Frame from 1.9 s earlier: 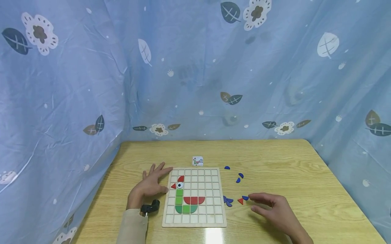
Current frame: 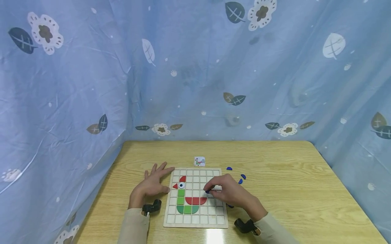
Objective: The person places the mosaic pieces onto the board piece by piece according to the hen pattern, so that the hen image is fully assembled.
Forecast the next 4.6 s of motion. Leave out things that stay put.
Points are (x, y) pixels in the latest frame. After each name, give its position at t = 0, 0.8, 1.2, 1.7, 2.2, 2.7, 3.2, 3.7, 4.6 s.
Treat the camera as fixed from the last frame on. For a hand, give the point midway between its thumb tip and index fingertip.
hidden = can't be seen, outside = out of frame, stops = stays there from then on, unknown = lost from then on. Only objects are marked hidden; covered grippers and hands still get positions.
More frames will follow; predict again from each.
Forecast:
blue semicircle mosaic piece: (241, 182) (241, 182) (241, 182) (241, 182) (241, 182) (241, 182) (241, 183) (245, 190) (244, 191)
right hand: (208, 193) (201, 196) (201, 197) (204, 192) (237, 190) (248, 187) (242, 183) (245, 188) (244, 192)

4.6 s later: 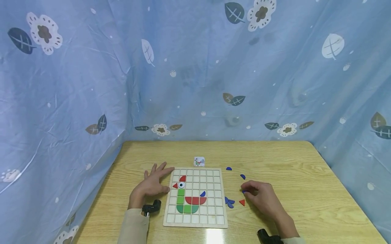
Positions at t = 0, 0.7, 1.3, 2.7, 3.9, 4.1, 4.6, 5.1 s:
blue semicircle mosaic piece: (244, 191) (214, 188) (210, 186) stops
blue semicircle mosaic piece: (232, 201) (232, 201) (232, 201) (232, 201) (230, 198) (229, 192) (219, 186) (216, 186)
right hand: (244, 192) (212, 190) (207, 189) (239, 199) (231, 200) (229, 195) (220, 187) (215, 188)

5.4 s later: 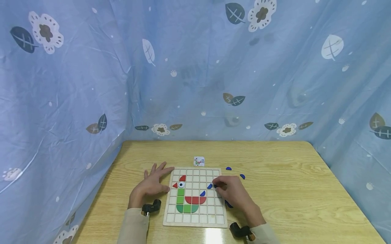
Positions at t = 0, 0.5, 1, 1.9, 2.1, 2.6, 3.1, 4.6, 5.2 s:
blue semicircle mosaic piece: (230, 205) (230, 205) (230, 205) (228, 204) (229, 203) (217, 194) (211, 195) stops
right hand: (216, 188) (235, 192) (246, 205) (228, 207) (229, 206) (216, 196) (209, 197) (242, 179) (245, 184)

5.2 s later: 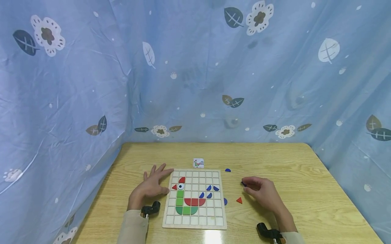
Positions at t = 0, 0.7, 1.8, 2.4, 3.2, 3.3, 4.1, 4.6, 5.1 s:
blue semicircle mosaic piece: (244, 184) (246, 186) (252, 195) (240, 194) hidden hidden (209, 204) stops
blue semicircle mosaic piece: (225, 201) (225, 201) (225, 201) (225, 201) hidden hidden hidden hidden (231, 208)
right hand: (244, 185) (245, 187) (252, 197) (241, 195) (208, 208) (208, 208) (207, 209) (223, 203) (231, 211)

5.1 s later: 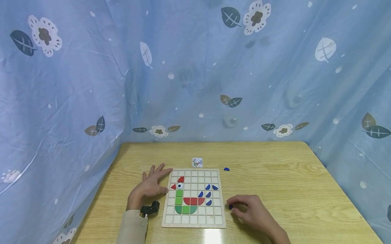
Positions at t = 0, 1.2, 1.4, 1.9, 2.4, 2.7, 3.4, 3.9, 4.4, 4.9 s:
blue semicircle mosaic piece: (230, 207) (232, 210) (232, 210) (220, 194) (215, 194) stops
right hand: (230, 209) (231, 212) (231, 212) (220, 196) (214, 195) (214, 196) (229, 179) (227, 171) (223, 167) (225, 172)

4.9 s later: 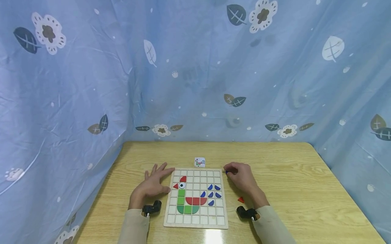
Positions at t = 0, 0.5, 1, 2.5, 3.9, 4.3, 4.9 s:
blue semicircle mosaic piece: (227, 172) (240, 188) (234, 196) (219, 203) (219, 203) (219, 203) hidden
red triangle mosaic piece: (241, 200) (241, 200) (241, 200) (241, 200) (241, 199) (239, 194) (203, 208)
right hand: (228, 172) (241, 188) (235, 198) (230, 198) (241, 200) (239, 196) (202, 210)

